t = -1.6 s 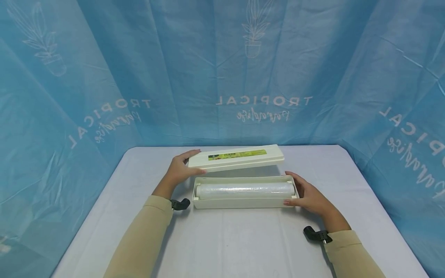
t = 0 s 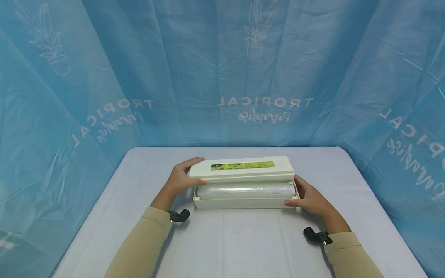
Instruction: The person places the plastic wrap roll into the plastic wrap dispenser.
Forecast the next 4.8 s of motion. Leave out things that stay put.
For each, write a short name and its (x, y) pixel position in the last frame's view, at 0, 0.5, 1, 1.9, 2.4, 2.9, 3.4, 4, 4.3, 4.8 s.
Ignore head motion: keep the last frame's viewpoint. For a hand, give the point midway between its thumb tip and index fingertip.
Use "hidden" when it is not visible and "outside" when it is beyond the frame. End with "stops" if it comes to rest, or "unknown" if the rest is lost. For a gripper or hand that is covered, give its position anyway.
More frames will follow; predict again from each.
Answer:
white dispenser lid with green label: (242, 168) (245, 170) (246, 173) (249, 180) (249, 183) stops
left hand: (201, 169) (202, 170) (204, 173) (206, 178) (206, 179) (207, 180) (206, 181) (206, 182) (205, 183) (204, 185)

